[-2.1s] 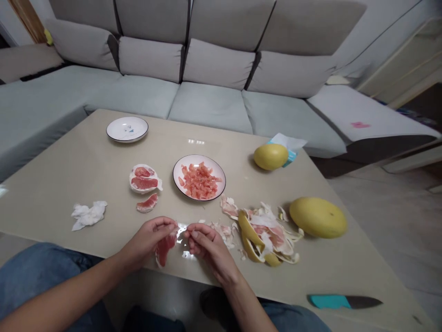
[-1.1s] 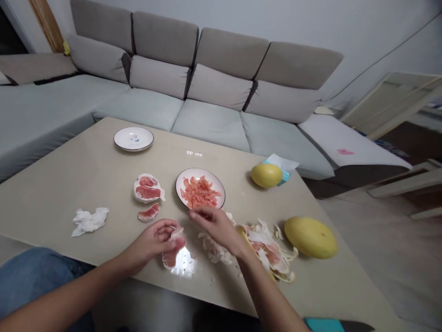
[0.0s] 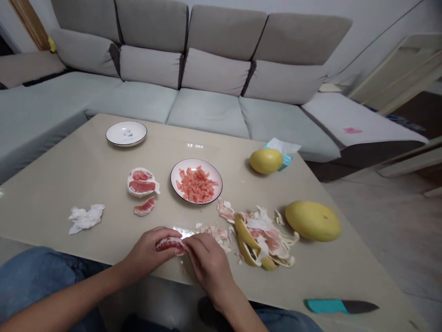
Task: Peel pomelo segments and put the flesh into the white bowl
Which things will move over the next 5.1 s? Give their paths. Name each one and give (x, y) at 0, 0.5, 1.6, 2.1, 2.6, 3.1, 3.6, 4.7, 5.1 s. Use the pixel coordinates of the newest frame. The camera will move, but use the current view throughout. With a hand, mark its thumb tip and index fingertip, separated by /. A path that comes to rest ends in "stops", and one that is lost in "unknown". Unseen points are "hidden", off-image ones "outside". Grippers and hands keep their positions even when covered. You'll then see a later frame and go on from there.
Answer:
pink pomelo segment: (170, 245) (174, 245) (170, 243) (165, 249) (153, 243) (165, 245) (171, 246) (176, 241) (170, 242)
left hand: (182, 249)/(184, 239) (182, 246)/(189, 238) (180, 246)/(182, 228) (182, 256)/(180, 251) (177, 246)/(175, 246) (180, 252)/(182, 232) (181, 251)/(184, 242) (174, 247)/(176, 231) (173, 248)/(169, 235)
right hand: (188, 245)/(181, 242) (189, 240)/(186, 250) (185, 254)/(191, 268) (182, 260)/(183, 269) unknown

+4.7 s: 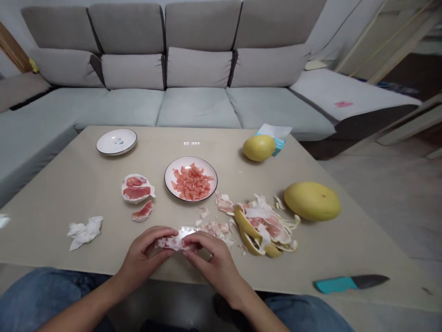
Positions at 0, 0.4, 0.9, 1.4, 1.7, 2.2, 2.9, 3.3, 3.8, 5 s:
pink pomelo segment: (173, 243) (168, 245) (169, 250) (174, 254) (164, 244) (170, 251) (167, 250) (168, 246) (166, 246) (158, 230)
left hand: (172, 250)/(173, 233) (170, 251)/(165, 238) (175, 255)/(180, 246) (180, 258)/(186, 255) (175, 245)/(177, 254) (178, 254)/(185, 249) (179, 254)/(182, 251) (177, 248)/(181, 243) (176, 246)/(178, 245) (156, 225)/(159, 216)
right hand: (184, 250)/(182, 240) (184, 245)/(179, 241) (181, 258)/(175, 248) (189, 253)/(184, 256) (188, 244)/(185, 250) (186, 250)/(180, 246) (188, 250)/(183, 255) (185, 248)/(179, 247) (188, 251)/(184, 255) (191, 237)/(190, 241)

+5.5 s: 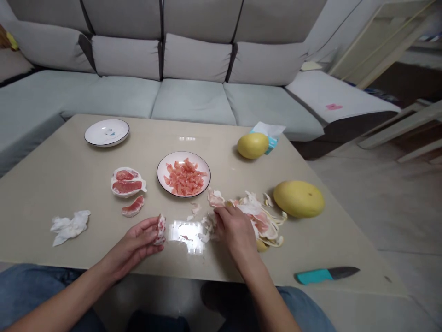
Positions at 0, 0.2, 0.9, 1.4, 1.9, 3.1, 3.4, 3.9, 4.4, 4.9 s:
pink pomelo segment: (160, 231) (162, 232) (169, 250) (162, 243) (165, 250) (161, 263) (161, 262) (162, 254) (164, 250) (160, 250)
small heap of white membrane scraps: (211, 229) (207, 230) (202, 225) stops
left hand: (160, 232)/(164, 219) (163, 241)/(167, 223) (164, 258)/(179, 241) (162, 240)/(166, 221) (169, 253)/(174, 232) (168, 248)/(181, 240) (168, 246)/(176, 236) (166, 242)/(168, 237) (167, 244)/(166, 237) (164, 236)/(168, 237)
right hand: (217, 215)/(213, 215) (214, 217)/(209, 217) (180, 254)/(174, 255) (177, 254)/(171, 255) (176, 248)/(172, 250) (186, 247)/(184, 254) (189, 239)/(184, 241) (185, 240)/(176, 245) (170, 246)/(168, 247) (192, 230)/(186, 230)

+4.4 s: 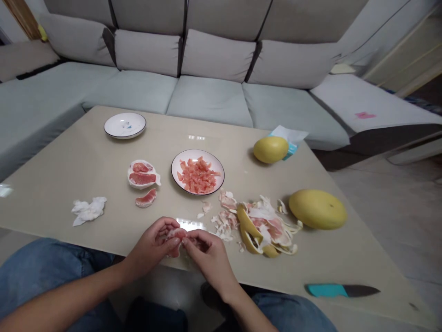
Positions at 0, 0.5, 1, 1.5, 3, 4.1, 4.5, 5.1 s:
pink pomelo segment: (176, 242) (172, 241) (174, 245) (174, 240) (172, 259) (171, 244) stops
left hand: (181, 237)/(178, 230) (177, 228)/(180, 230) (179, 233)/(180, 231) (178, 229)/(178, 226) (181, 239)/(181, 249) (177, 227)/(181, 232) (179, 231)/(181, 233) (179, 231)/(181, 234)
right hand: (183, 238)/(179, 239) (204, 226)/(198, 226) (207, 226)/(202, 217) (191, 236)/(184, 226) (188, 253)/(191, 262) (185, 240)/(179, 238) (182, 240)/(177, 242) (181, 241)/(177, 242)

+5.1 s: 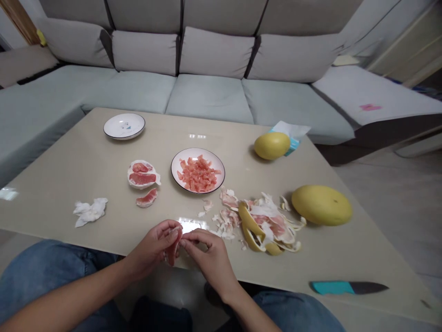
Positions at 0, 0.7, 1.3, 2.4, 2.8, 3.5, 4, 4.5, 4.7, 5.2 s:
pink pomelo segment: (173, 245) (175, 252) (171, 248) (173, 237) (173, 236) (178, 235) (172, 227) (173, 229) (174, 229) (172, 225)
left hand: (180, 230)/(182, 233) (182, 234)/(182, 239) (179, 229)/(187, 237) (182, 245)/(181, 222) (180, 248)/(180, 221) (185, 254)/(185, 224) (179, 241)/(179, 213) (177, 244)/(181, 212) (174, 224)/(180, 210) (175, 227)/(177, 206)
right hand: (182, 240)/(177, 241) (185, 241)/(183, 248) (189, 240)/(181, 235) (189, 246)/(184, 251) (180, 241)/(181, 249) (183, 252)/(183, 258) (201, 227)/(201, 234) (220, 221)/(211, 216) (228, 224)/(215, 219) (226, 223)/(215, 224)

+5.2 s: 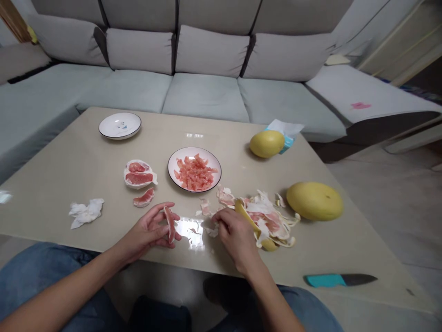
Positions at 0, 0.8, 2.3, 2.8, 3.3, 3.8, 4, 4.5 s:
pink pomelo segment: (169, 224) (171, 229) (172, 233) (165, 239) (161, 233) (164, 241) (169, 244) (170, 247)
left hand: (171, 226)/(174, 206) (178, 242)/(177, 210) (176, 247)/(174, 219) (172, 240)/(165, 240) (167, 234)/(159, 234) (165, 238)/(174, 235) (167, 244)/(178, 243) (169, 247)/(178, 247)
right hand: (222, 221)/(211, 222) (182, 242)/(177, 243) (180, 242)/(183, 251) (190, 233)/(193, 241) (201, 220)/(203, 228) (178, 242)/(175, 238) stops

